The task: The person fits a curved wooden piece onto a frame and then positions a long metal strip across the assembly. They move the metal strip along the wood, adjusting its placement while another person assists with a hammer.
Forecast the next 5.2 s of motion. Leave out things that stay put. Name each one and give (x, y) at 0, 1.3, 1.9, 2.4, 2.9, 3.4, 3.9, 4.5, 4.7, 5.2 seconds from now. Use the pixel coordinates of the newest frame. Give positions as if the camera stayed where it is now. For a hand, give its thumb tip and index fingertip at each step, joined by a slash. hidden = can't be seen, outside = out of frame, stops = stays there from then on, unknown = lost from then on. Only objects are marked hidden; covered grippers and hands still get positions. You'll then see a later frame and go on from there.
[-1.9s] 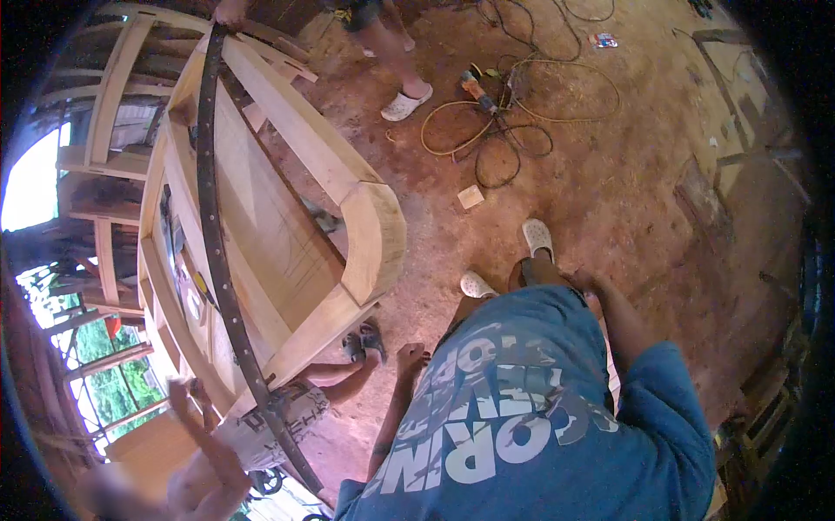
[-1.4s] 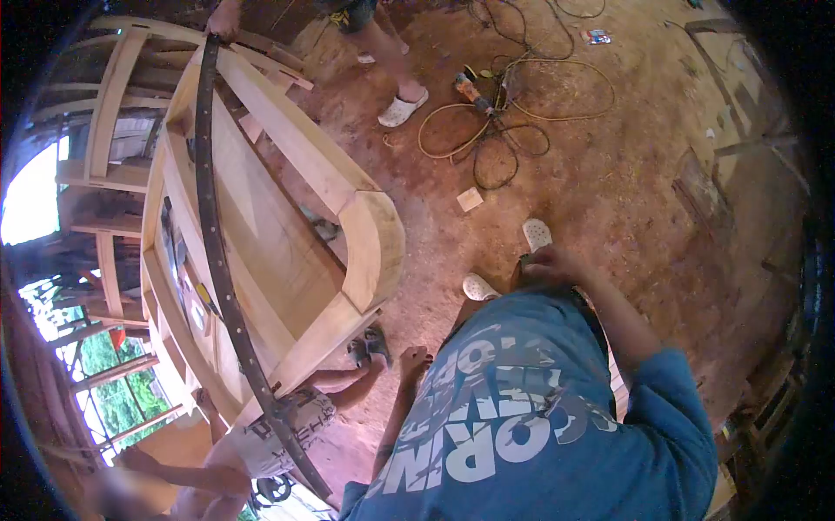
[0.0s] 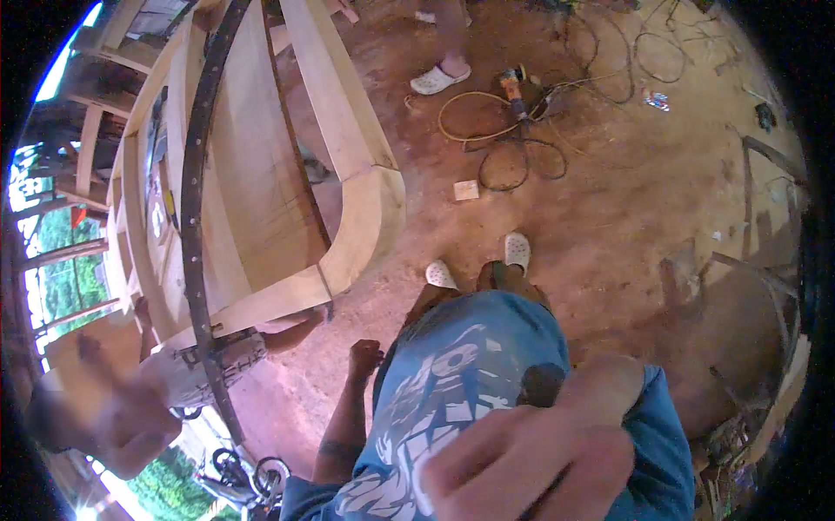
wooden frame with rounded corner: (222, 182) (222, 182) (205, 192) (207, 208) (206, 213) (202, 162) (196, 168) stops
left hand: (379, 345)/(378, 346) (383, 347)/(387, 348) (253, 292)/(255, 289) (270, 296)/(264, 286) (271, 297)/(263, 287) unknown
right hand: outside (385, 251)/(403, 145) (371, 254)/(402, 216) (376, 260)/(414, 226) (391, 271)/(422, 237) (371, 250)/(393, 205) (537, 287)/(541, 274) (417, 281)/(411, 266) (400, 252)/(391, 241) (389, 236)/(394, 217)

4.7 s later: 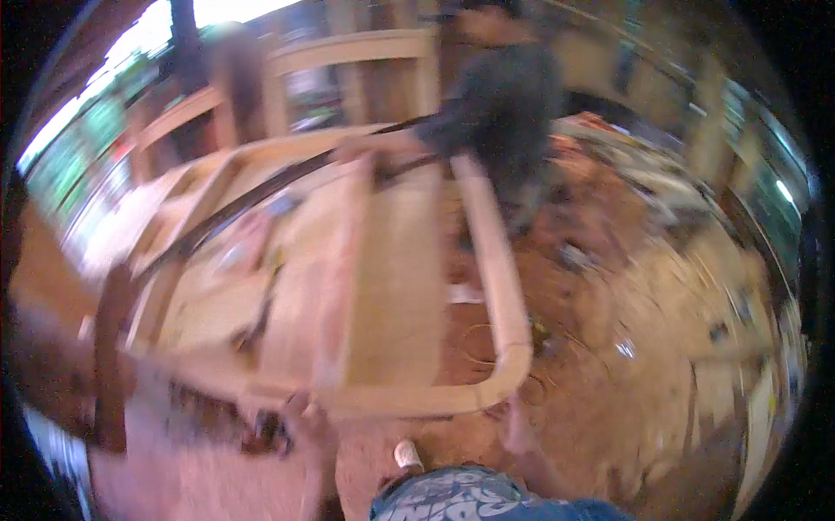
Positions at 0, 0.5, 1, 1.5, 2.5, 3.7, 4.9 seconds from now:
wooden frame with rounded corner: (346, 267) (341, 261) (355, 284) (356, 281) (351, 272) (351, 267) (350, 261)
left hand: (318, 403)/(302, 390) (321, 378)/(318, 378) (360, 386)/(355, 380) (368, 391)/(362, 383) (372, 391)/(366, 381) stops
right hand: (513, 394)/(496, 391) (500, 386)/(492, 379) (523, 383)/(511, 376) (525, 394)/(533, 379) (520, 385)/(515, 375) (521, 390)/(507, 383) (520, 389)/(509, 381)

